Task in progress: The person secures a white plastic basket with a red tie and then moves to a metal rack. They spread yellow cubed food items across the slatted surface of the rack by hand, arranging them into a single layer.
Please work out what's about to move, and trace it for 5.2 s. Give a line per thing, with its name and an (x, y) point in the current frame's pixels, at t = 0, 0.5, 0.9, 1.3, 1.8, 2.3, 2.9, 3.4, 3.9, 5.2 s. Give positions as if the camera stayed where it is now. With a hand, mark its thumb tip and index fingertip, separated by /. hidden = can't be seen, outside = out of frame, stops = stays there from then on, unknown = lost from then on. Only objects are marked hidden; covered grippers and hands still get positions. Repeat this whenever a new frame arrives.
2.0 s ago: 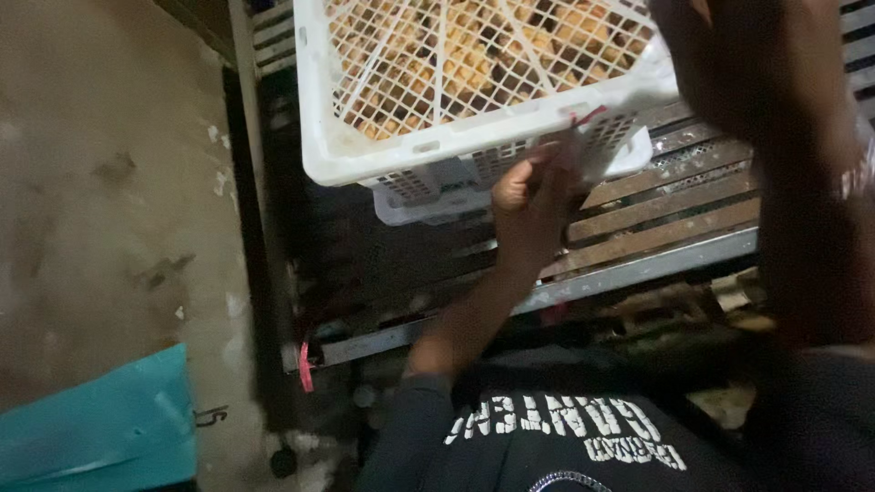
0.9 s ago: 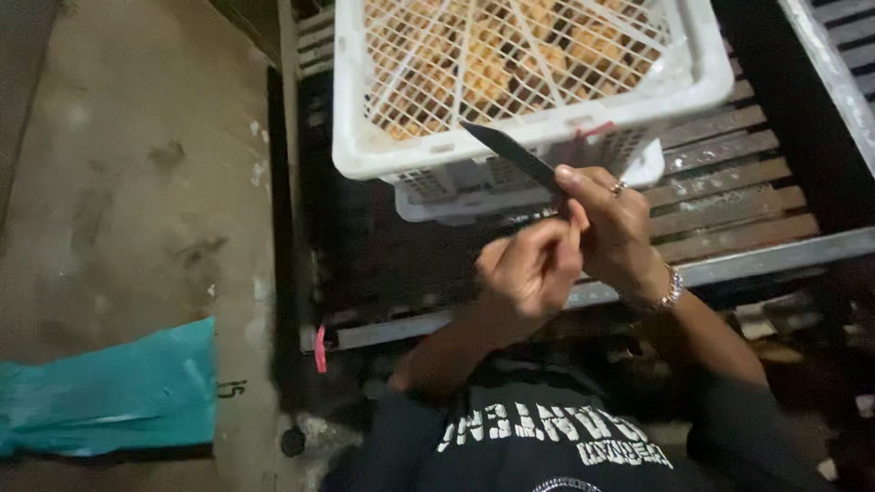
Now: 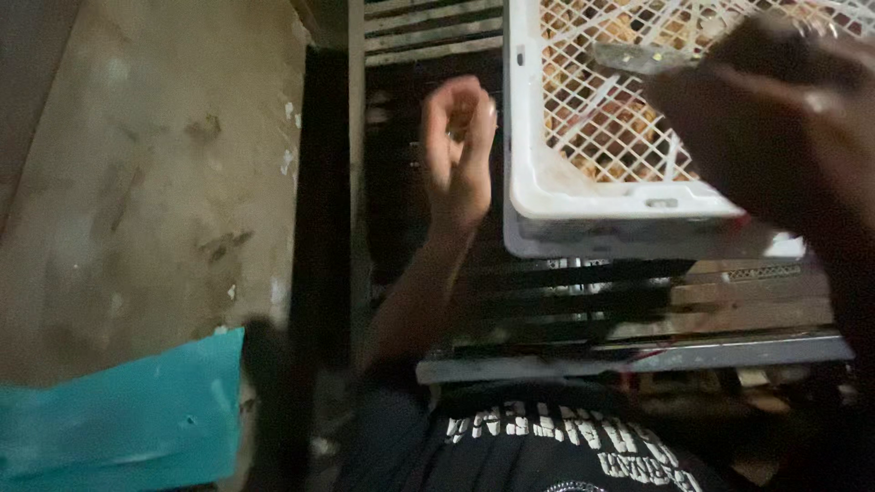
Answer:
red plastic string: (649, 348) (800, 239) (800, 229) (795, 230) (763, 244) (623, 144) (567, 141) (556, 185) (499, 194) (518, 143)
left hand: (498, 118)/(492, 102) (570, 101)/(573, 117) (567, 79)/(561, 59) (573, 83)/(576, 72) (528, 53)/(547, 66) (549, 56)/(558, 57) (532, 55)/(538, 51) (537, 74)/(528, 42) (526, 97)/(528, 75) (543, 54)/(549, 58)
right hand: (643, 119)/(625, 104) (620, 41)/(612, 27) (631, 16)/(616, 5) (643, 35)/(634, 0) (637, 37)/(637, 41) (593, 5)/(566, 37) (588, 65)/(570, 55) (573, 24)/(561, 11) (578, 51)/(561, 58) (581, 44)/(567, 55)

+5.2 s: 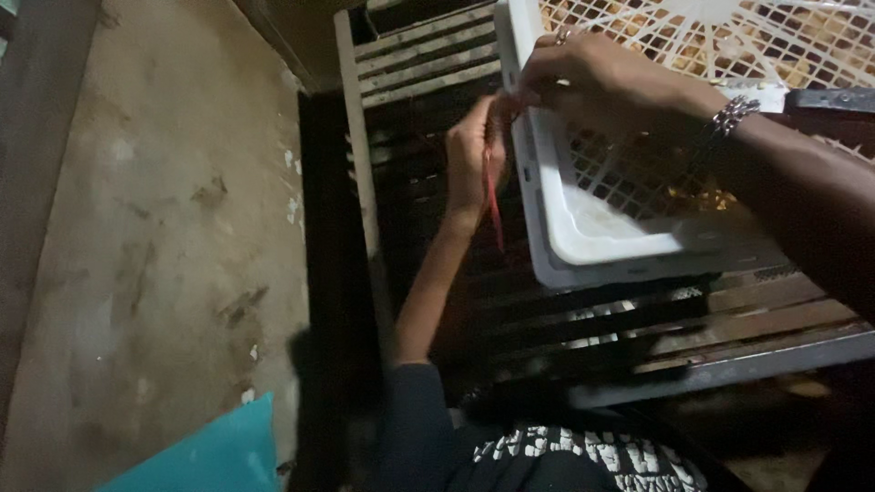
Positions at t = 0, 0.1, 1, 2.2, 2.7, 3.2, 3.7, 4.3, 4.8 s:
black-handled knife: (793, 100) (793, 100) (793, 100) (793, 100) (793, 100) (793, 100) (793, 100) (793, 100) outside
red plastic string: (491, 184) (482, 187) (459, 185) (513, 83) (504, 112) (533, 129) (535, 126) (569, 132) (505, 175)
left hand: (508, 101)/(516, 103) (511, 100)/(519, 111) (516, 84)/(523, 104) (500, 101)/(492, 92) (554, 107)/(532, 89) (521, 73)/(528, 84) (515, 77)/(518, 86) (549, 79)/(557, 66) (560, 48)/(553, 64)
right hand: (545, 89)/(537, 96) (545, 87)/(540, 102) (550, 93)/(548, 87) (518, 78)/(505, 75) (511, 88)/(504, 81) (520, 75)/(519, 71) (548, 67)/(557, 79) (544, 73)/(525, 74) outside

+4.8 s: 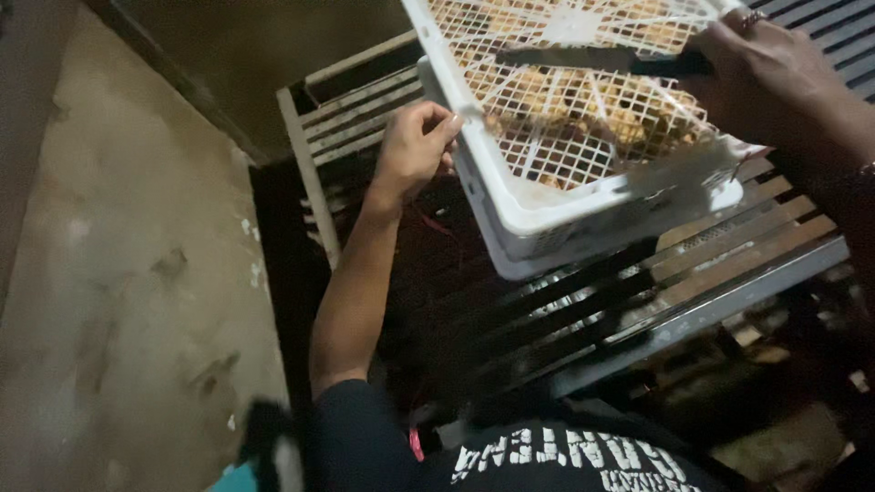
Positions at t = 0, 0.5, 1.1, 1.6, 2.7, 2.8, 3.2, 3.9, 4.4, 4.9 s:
black-handled knife: (622, 60) (481, 95) (520, 127) (531, 54) (598, 84) stops
red plastic string: (437, 221) (433, 214) (434, 225) (378, 216) hidden hidden (503, 265) hidden hidden hidden
left hand: (460, 116)/(459, 128) (441, 120)/(440, 123) (431, 122)/(430, 127) (351, 157)/(345, 154) (672, 290)/(660, 292) (631, 285)/(622, 288) (542, 223)/(545, 223) (579, 204)/(594, 191) (617, 211)/(619, 207) (602, 206)/(599, 202)
right hand: (679, 91)/(685, 58) (540, 119)/(523, 100) (577, 131)/(555, 128) (552, 83)/(529, 58) unknown

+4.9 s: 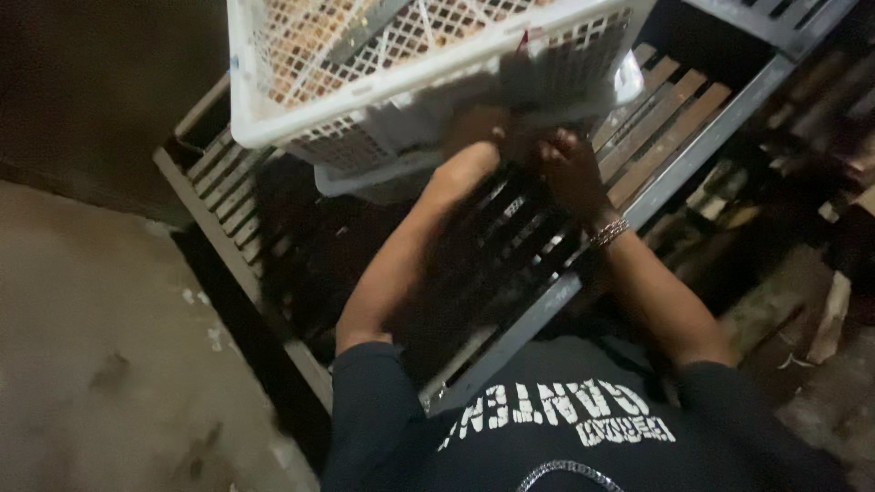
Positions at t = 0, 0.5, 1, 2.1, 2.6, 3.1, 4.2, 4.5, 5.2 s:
red plastic string: hidden hidden hidden hidden hidden (538, 159) (534, 144) (534, 144) (522, 182)
left hand: (508, 136)/(505, 133) (529, 144)/(532, 141) (543, 131)/(551, 123) (544, 126)/(545, 114) (546, 143)/(550, 140) (550, 147)/(556, 147) (534, 137)/(530, 117) (536, 138)/(537, 139) (517, 145)/(515, 123)
right hand: (539, 146)/(534, 148) (553, 139)/(547, 129) (549, 131)/(556, 132) (555, 163)/(557, 159) (560, 154)/(561, 149) (562, 145)/(553, 134) (551, 127)/(546, 124) (545, 130)/(541, 124) (539, 126)/(539, 121)

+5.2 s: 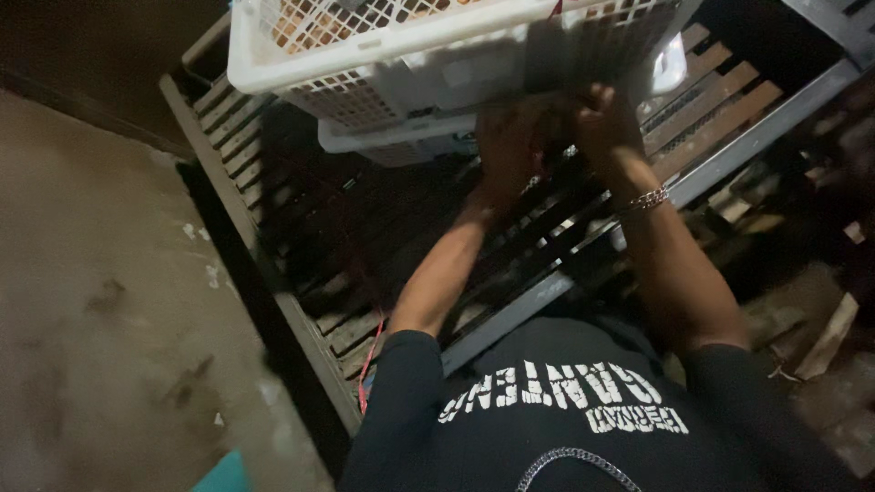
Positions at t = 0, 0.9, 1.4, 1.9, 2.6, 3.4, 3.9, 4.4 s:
black-handled knife: hidden hidden hidden hidden (537, 130) (490, 176) (350, 222) (424, 259)
red plastic string: (544, 164) (511, 258) (536, 250) (543, 302) (534, 308) (360, 300) (362, 333) (379, 352)
left hand: (546, 123)/(548, 99) (543, 174)/(545, 191) (523, 221)/(521, 215) (538, 120)/(535, 109) (527, 156)/(522, 147) (258, 282)/(258, 271) (277, 226)/(273, 225) (379, 292)/(376, 280)
right hand: (574, 104)/(575, 98) (550, 130)/(565, 124) outside unknown

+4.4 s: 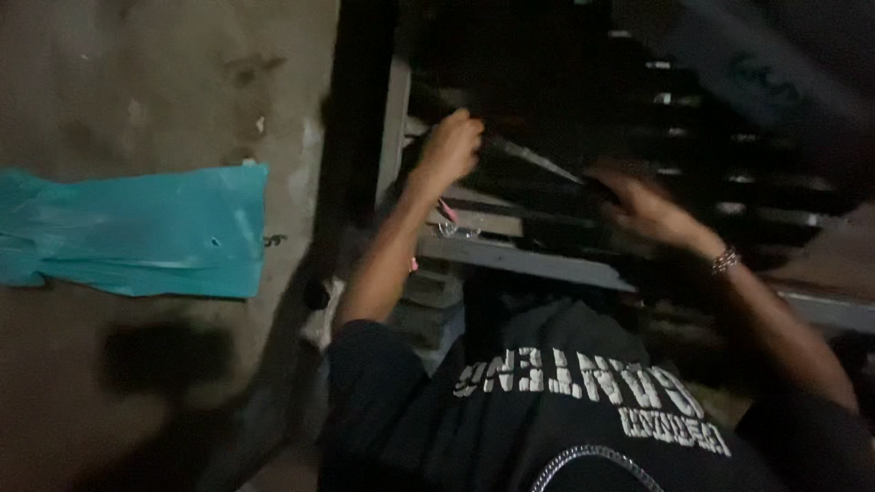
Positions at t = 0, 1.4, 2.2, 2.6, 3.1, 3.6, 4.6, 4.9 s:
white basket with green logo: (766, 82) (766, 82) (751, 76) (668, 18) (669, 17) (661, 26) outside outside
red plastic string: (446, 209) (585, 179) stops
left hand: (472, 148)/(477, 134) (468, 163)/(459, 121) (396, 72)/(387, 42) (430, 19)/outside outside outside outside outside
right hand: (603, 206)/(590, 165) outside (860, 0)/outside outside outside outside outside unknown

